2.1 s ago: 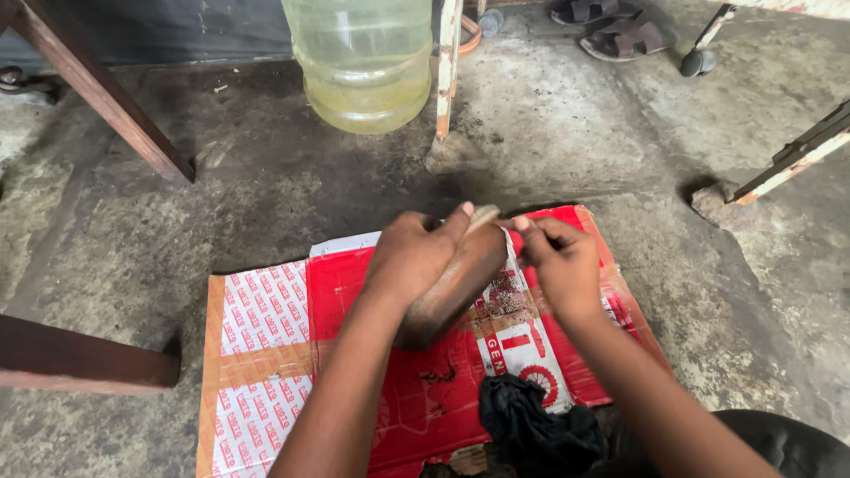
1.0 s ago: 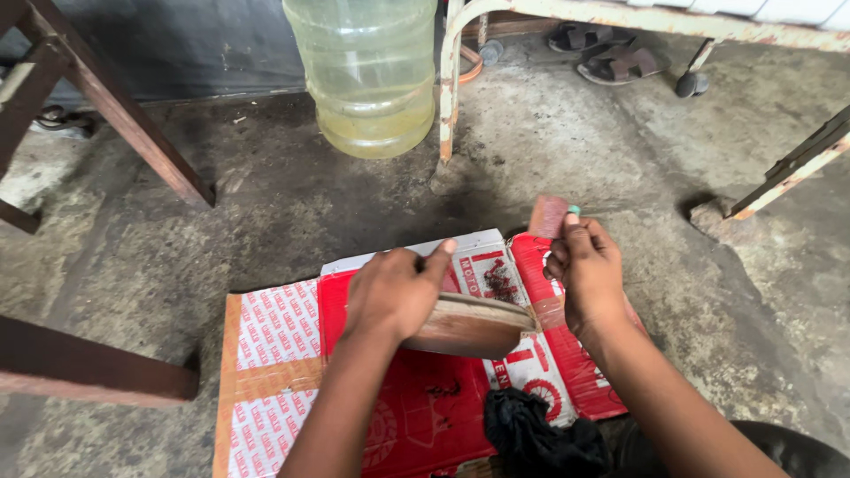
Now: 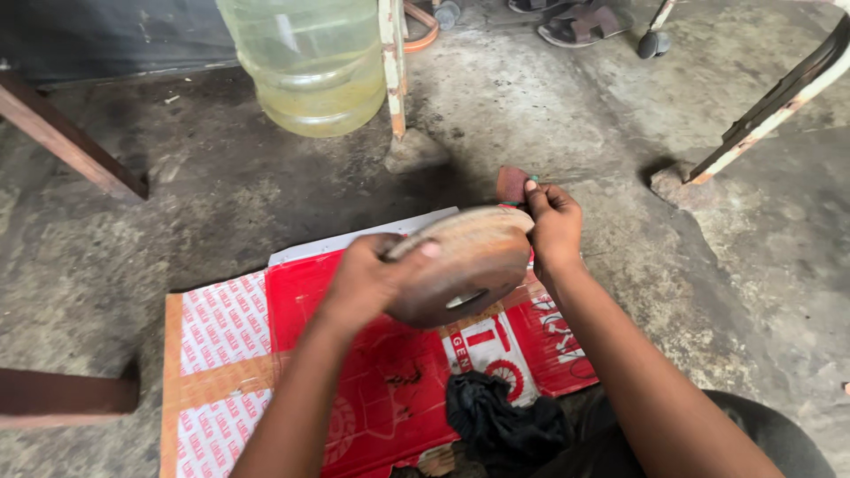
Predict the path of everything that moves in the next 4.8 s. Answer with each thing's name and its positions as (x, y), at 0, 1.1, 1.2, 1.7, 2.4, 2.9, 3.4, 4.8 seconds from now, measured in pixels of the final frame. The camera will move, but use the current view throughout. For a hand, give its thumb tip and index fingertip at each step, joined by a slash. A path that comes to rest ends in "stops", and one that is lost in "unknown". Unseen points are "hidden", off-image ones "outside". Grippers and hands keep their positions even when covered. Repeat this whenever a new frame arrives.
rusty metal brake drum: (460, 266) (431, 265) (428, 265) (428, 267) (448, 282) (453, 275) (450, 271) (437, 278)
small piece of reddish sandpaper: (513, 185) (506, 193) (501, 198) (476, 202) (498, 220) (496, 219) (497, 217) (472, 218)
left hand: (431, 251)/(423, 261) (403, 207)/(415, 231) (398, 208)/(411, 230) (401, 211)/(404, 235) (428, 228)/(419, 252) (435, 234)/(423, 256) (432, 226)/(424, 245) (412, 219)/(415, 236)
right hand: (533, 183)/(521, 195) (517, 191)/(516, 189) (512, 198)/(515, 186) (491, 216)/(482, 197) (520, 233)/(496, 213) (511, 228)/(495, 217) (517, 230)/(503, 218) (508, 246)/(482, 225)

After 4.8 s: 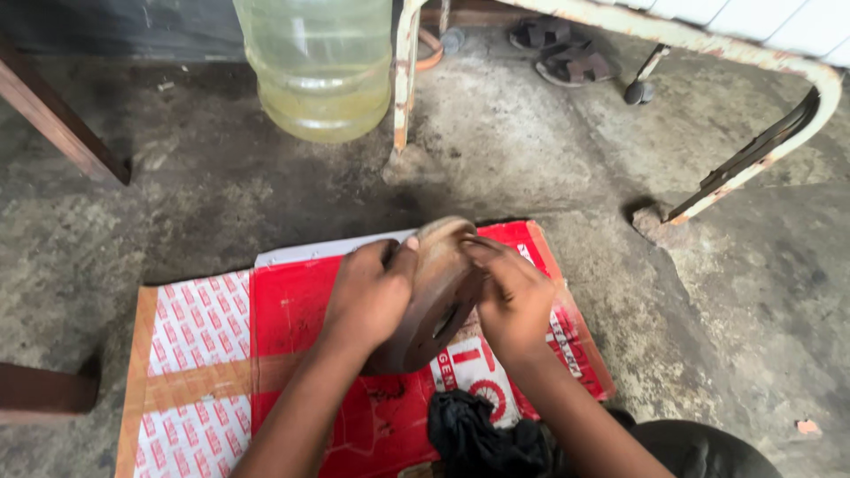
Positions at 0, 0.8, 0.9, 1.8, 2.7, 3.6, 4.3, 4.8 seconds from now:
small piece of reddish sandpaper: (467, 240) (443, 244) (473, 237) (478, 233) (486, 240) (461, 240) hidden hidden
left hand: (411, 236)/(409, 254) (406, 236)/(402, 269) (412, 240)/(412, 265) (431, 241)/(428, 273) (435, 249)/(426, 267) (433, 243)/(413, 263) (448, 238)/(432, 257) (446, 236)/(432, 255)
right hand: (500, 270)/(478, 248) (473, 283)/(447, 260) (490, 257)/(468, 233) (508, 261)/(483, 235) (513, 257)/(491, 236) (493, 267)/(468, 243) (494, 276)/(474, 253) (498, 268)/(479, 247)

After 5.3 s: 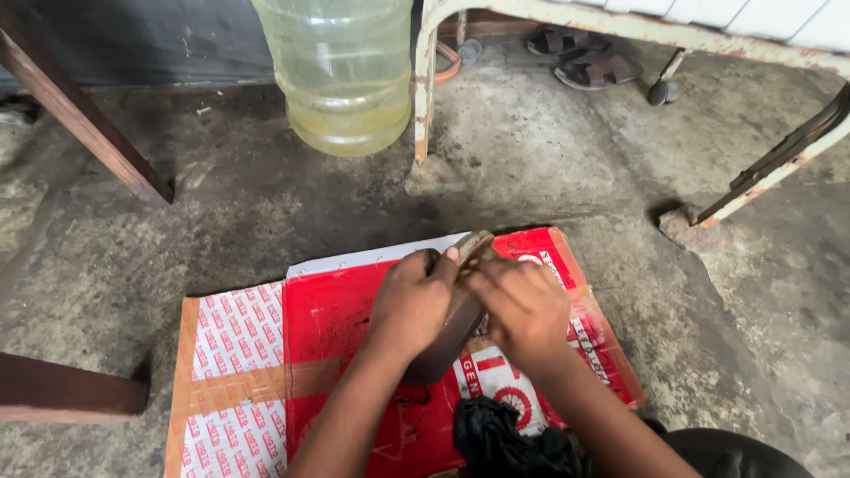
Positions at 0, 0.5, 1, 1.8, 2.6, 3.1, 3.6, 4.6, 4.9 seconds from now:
rusty metal brake drum: (454, 312) (446, 312) (435, 317) (430, 308) (429, 308) (428, 312) (440, 308) (427, 316) (439, 304)
small piece of reddish sandpaper: (469, 270) hidden hidden hidden hidden hidden hidden hidden (484, 247)
left hand: (450, 250)/(443, 276) (439, 236)/(439, 258) (438, 239)/(437, 262) (423, 236)/(429, 259) (434, 234)/(435, 255) (425, 235)/(429, 261) (432, 241)/(434, 268) (429, 240)/(440, 272) (423, 235)/(421, 259)
right hand: (500, 302)/(478, 275) (472, 291)/(458, 272) (476, 310)/(456, 287) (472, 311)/(451, 290) (447, 323)/(430, 312) (459, 305)/(434, 292) (485, 276)/(464, 259) (449, 319)/(436, 308) (505, 274)/(484, 239)

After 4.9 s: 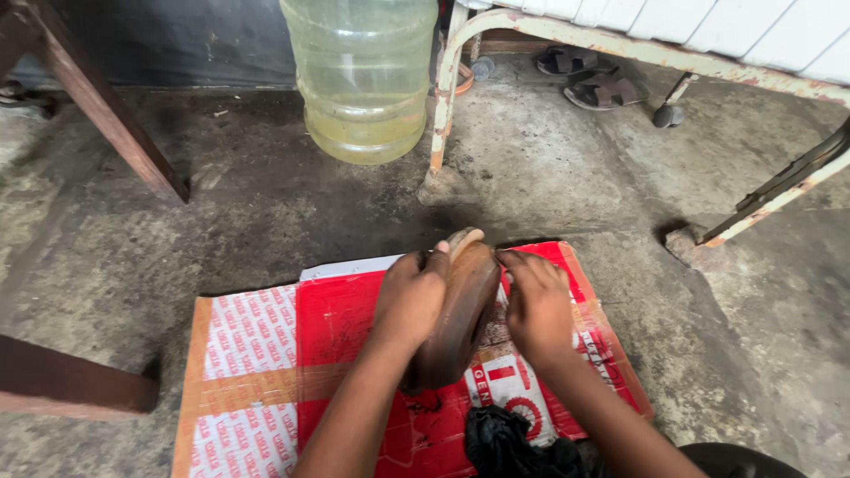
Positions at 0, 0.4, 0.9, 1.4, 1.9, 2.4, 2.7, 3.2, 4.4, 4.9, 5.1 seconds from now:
rusty metal brake drum: (454, 311) (453, 311) (468, 314) (466, 317) (447, 328) (440, 322) (437, 317) (447, 312) (468, 314) (456, 313) (451, 308)
small piece of reddish sandpaper: (499, 255) (504, 254) (492, 262) (498, 258) (456, 296) (456, 276) (453, 268) (504, 253) (521, 260) (530, 241) (534, 237)
left hand: (440, 242)/(436, 266) (438, 242)/(437, 264) (458, 253)/(457, 277) (450, 249)/(451, 280) (445, 249)/(461, 280) (430, 242)/(456, 271) (426, 235)/(439, 272) (424, 240)/(425, 269) (446, 248)/(445, 277) (442, 251)/(431, 266) (429, 234)/(427, 261)
right hand: (520, 282)/(499, 247) (522, 269)/(503, 243) (527, 293)/(503, 271) (526, 282)/(501, 260) (485, 327)/(460, 320) (474, 300)/(458, 289) (473, 296)/(454, 284) (527, 279)/(507, 251) (543, 286)/(522, 259) (542, 249)/(534, 236) (545, 244)/(540, 233)

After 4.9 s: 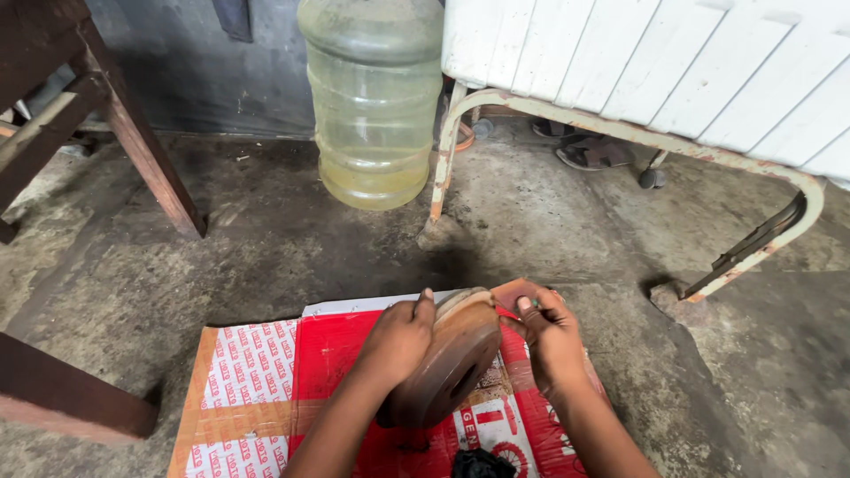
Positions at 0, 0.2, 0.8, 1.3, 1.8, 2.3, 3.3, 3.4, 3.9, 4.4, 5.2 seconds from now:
rusty metal brake drum: (442, 358) (437, 353) (433, 351) (443, 357) (429, 356) (446, 343) (433, 356) (432, 357) (420, 362) (425, 365) (427, 371)
small piece of reddish sandpaper: (513, 295) (517, 292) (501, 293) (490, 301) (520, 295) (556, 272) (538, 284) (530, 290) (477, 316) stops
left hand: (431, 300)/(422, 313) (420, 284)/(419, 309) (418, 283)/(416, 309) (459, 303)/(442, 324) (435, 299)/(400, 334) (464, 286)/(421, 314) (442, 282)/(417, 293) (435, 281)/(410, 301) (429, 285)/(407, 314) (445, 294)/(431, 334) (450, 294)/(440, 321)
right hand: (524, 303)/(516, 291) (527, 298)/(522, 288) (506, 302)/(500, 287) (514, 320)/(498, 294) (529, 297)/(528, 285) (568, 281)/(567, 268) (546, 290)/(546, 277) (538, 297)/(536, 286) (480, 326)/(472, 312) (485, 327)/(480, 312) (472, 333)/(469, 303)

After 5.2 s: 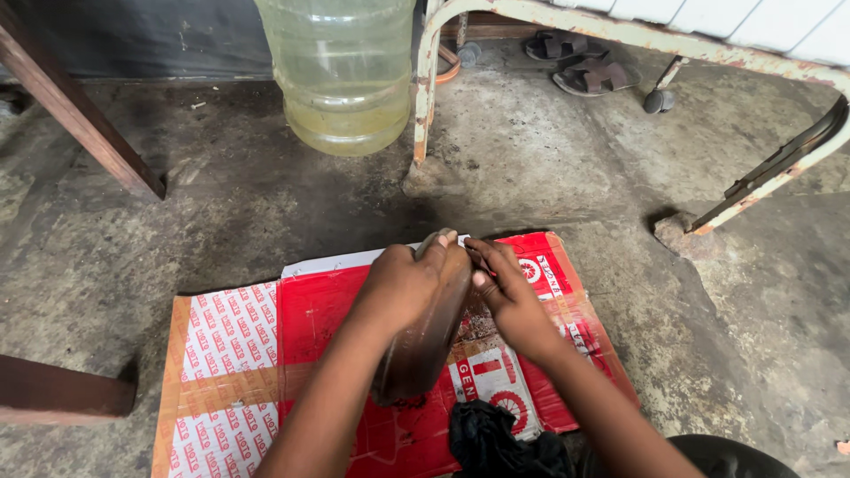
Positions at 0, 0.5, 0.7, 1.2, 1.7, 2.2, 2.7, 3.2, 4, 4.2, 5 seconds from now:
small piece of reddish sandpaper: (475, 256) (459, 282) (477, 258) (470, 259) (450, 282) (448, 294) hidden hidden (479, 270) (482, 268) (479, 283)
left hand: (446, 235)/(435, 266) (441, 237)/(423, 286) (441, 237)/(425, 282) (435, 236)/(412, 277) (432, 236)/(404, 277) (428, 235)/(410, 276) (431, 234)/(408, 268) (435, 234)/(409, 275) (437, 238)/(413, 282) (436, 239)/(414, 286) (405, 261)/(411, 299)
right hand: (471, 277)/(467, 244) (483, 292)/(467, 280) (497, 275)/(477, 254) (490, 279)/(468, 260) (468, 304)/(451, 292) (464, 315)/(454, 294) (491, 279)/(465, 261) (485, 283)/(463, 266) (491, 294)/(473, 272) (493, 289)/(478, 268) (482, 298)/(475, 283)

